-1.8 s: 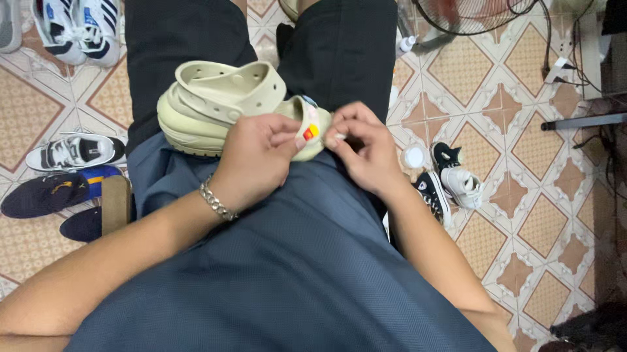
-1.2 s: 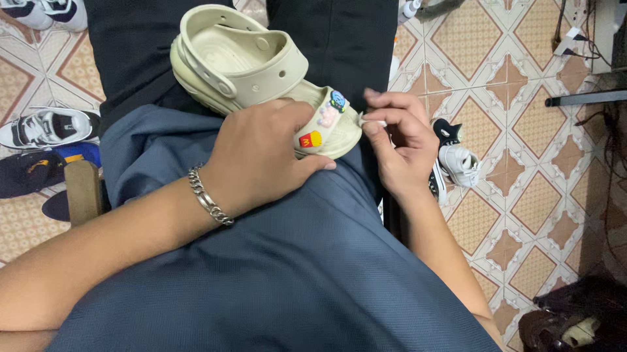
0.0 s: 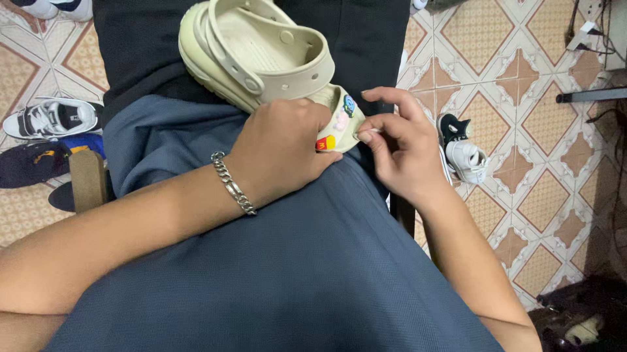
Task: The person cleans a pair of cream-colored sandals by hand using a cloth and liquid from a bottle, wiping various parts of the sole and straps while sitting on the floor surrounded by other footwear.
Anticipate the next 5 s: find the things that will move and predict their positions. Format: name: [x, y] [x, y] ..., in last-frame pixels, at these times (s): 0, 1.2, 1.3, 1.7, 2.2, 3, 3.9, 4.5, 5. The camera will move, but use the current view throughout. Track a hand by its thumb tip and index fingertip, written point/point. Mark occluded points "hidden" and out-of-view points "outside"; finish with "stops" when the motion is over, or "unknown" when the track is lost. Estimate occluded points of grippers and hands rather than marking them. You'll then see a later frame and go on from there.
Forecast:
cream sandal with blue, pink and fries charms: [269, 74] [267, 66] [268, 65] [272, 67] [268, 67] [267, 64] [269, 65] [265, 61] [260, 62]
small white cleaning cloth: [366, 133] [362, 101] [361, 123] [367, 123] [350, 139] [350, 130] [353, 130] [349, 126] [404, 98]
left hand: [338, 157]/[318, 134] [341, 152]/[320, 124] [341, 150]/[320, 121] [340, 151]/[321, 124] [341, 147]/[320, 123] [339, 149]/[316, 124] [338, 152]/[319, 126] [323, 119]/[318, 94] [317, 121]/[309, 103]
right hand: [361, 133]/[360, 132] [361, 109]/[361, 106] [356, 120]/[359, 117] [363, 124]/[361, 121] [354, 135]/[354, 134] [353, 128]/[354, 125] [351, 131]/[347, 126] [349, 124]/[350, 117] [326, 125]/[328, 121]

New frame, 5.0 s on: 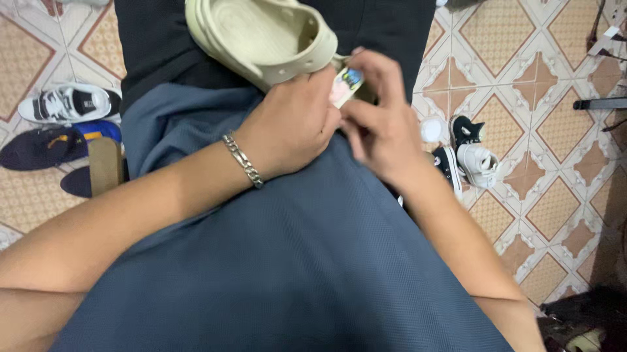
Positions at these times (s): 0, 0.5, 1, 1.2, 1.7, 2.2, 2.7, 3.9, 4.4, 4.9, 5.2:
cream sandal with blue, pink and fries charms: [276, 49] [292, 51] [244, 95] [230, 88] [238, 151] stops
small white cleaning cloth: [419, 88] [478, 60] [517, 2] outside outside outside outside outside outside outside outside
left hand: [333, 108]/[326, 90] [339, 138]/[342, 110] [282, 131]/[265, 100] [245, 142]/[242, 92] outside outside outside outside outside outside outside
right hand: [341, 113]/[344, 108] [487, 69]/[474, 65] [513, 18]/[518, 19] outside [450, 4]/outside outside outside outside outside outside outside

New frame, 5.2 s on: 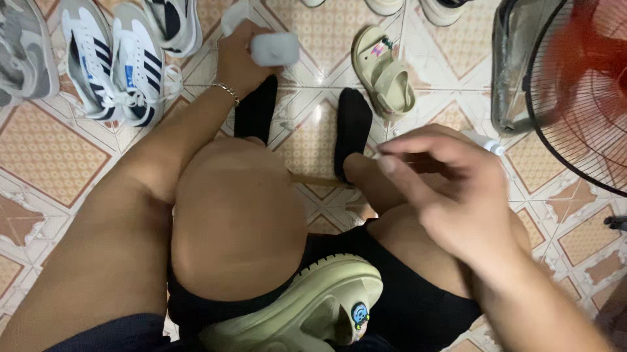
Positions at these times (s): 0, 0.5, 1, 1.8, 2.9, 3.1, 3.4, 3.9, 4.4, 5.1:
cream sandal with blue, pink and fries charms: [299, 313] [299, 313] [296, 305] [342, 268] [336, 286] stops
small white cleaning cloth: [279, 129] [281, 101] [282, 89] outside [408, 334] [393, 321] [401, 331] [387, 319] [388, 331] [386, 330]
left hand: [289, 67]/[264, 26] [235, 90]/[199, 36] [219, 345]/[233, 329] outside/[310, 311] [374, 293]/[405, 244] [375, 290]/[404, 241] [377, 293]/[402, 243] [377, 292]/[399, 241] [377, 294]/[401, 247] [373, 288]/[397, 243]
right hand: [385, 163]/[384, 150] [292, 150]/[291, 136] [304, 120]/[292, 103] [515, 304]/[533, 303] [413, 292]/[424, 299] [402, 279]/[405, 286] [408, 282]/[408, 291] [399, 276]/[402, 285] [402, 287]/[400, 292] [403, 288]/[402, 297]

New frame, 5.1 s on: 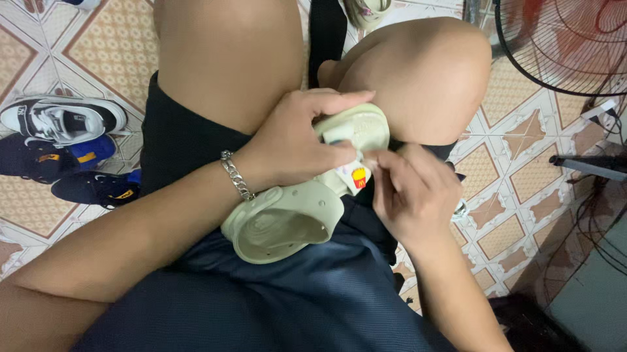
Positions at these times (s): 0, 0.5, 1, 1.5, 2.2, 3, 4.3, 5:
cream sandal with blue, pink and fries charms: [308, 186] [309, 181] [313, 187] [325, 198] [323, 200] [327, 207] [337, 152] [334, 151]
small white cleaning cloth: [364, 158] [373, 155] [381, 127] [393, 152] [400, 150] [396, 149] [471, 150] [367, 157]
left hand: [348, 147]/[374, 99] [354, 144]/[378, 95] [358, 147]/[382, 102] [372, 177]/[398, 98] [367, 168]/[386, 102] [371, 182]/[391, 97] [334, 111]/[376, 42] [323, 207]/[358, 175]
right hand: [378, 152]/[378, 152] [385, 148]/[380, 148] [393, 131]/[390, 131] [395, 146]/[405, 147] [404, 138]/[409, 140] [403, 142]/[407, 142] [460, 153]/[467, 152] [373, 160]/[377, 155]

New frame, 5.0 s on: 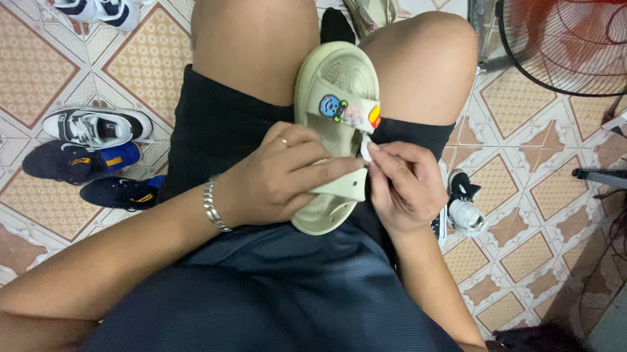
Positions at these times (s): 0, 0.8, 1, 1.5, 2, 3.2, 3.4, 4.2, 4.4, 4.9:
cream sandal with blue, pink and fries charms: [334, 139] [338, 129] [334, 128] [334, 131] [337, 122] [334, 129] [336, 126] [336, 125] [334, 132] [335, 126]
small white cleaning cloth: [366, 148] [357, 128] [348, 150] [348, 155] [352, 119] [343, 142] [338, 127] [338, 122] [337, 148] [339, 123]
left hand: [324, 193]/[356, 159] [316, 171]/[339, 114] [318, 173]/[337, 108] [317, 170]/[341, 106] [315, 163]/[336, 98] [311, 165]/[330, 112] [313, 164]/[331, 101] [314, 162]/[334, 100] [311, 163]/[329, 116] [314, 164]/[334, 92]
right hand: [372, 152]/[375, 145] [372, 135]/[364, 126] [362, 151]/[354, 142] [363, 151]/[356, 144] [365, 126]/[357, 122] [351, 148]/[344, 142] [353, 134]/[344, 128] [355, 133]/[345, 119] [353, 148]/[342, 138] [353, 133]/[344, 122]

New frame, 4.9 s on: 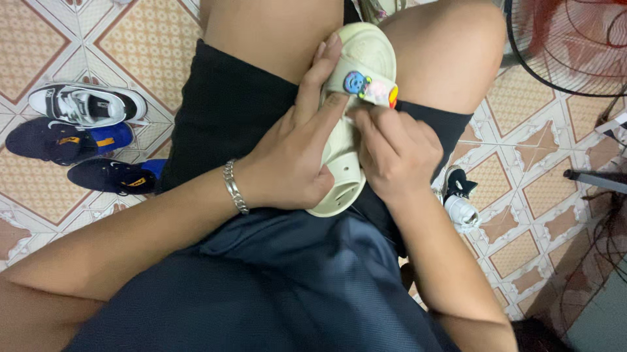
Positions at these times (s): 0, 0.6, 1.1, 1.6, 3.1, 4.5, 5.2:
cream sandal with blue, pink and fries charms: [348, 120] [345, 127] [347, 121] [346, 121] [333, 133] [329, 130] [331, 128]
small white cleaning cloth: [351, 117] [347, 147] [359, 117] [345, 109] hidden hidden hidden
left hand: [323, 158]/[350, 85] [321, 162]/[346, 102] [325, 157]/[348, 98] [334, 153]/[314, 48] [327, 160]/[305, 48] stops
right hand: [364, 128]/[356, 117] [361, 146]/[350, 138] [365, 131]/[362, 116] [356, 109]/[352, 109] [357, 110]/[343, 108] [347, 108]/[341, 109] [344, 100]/[338, 105]

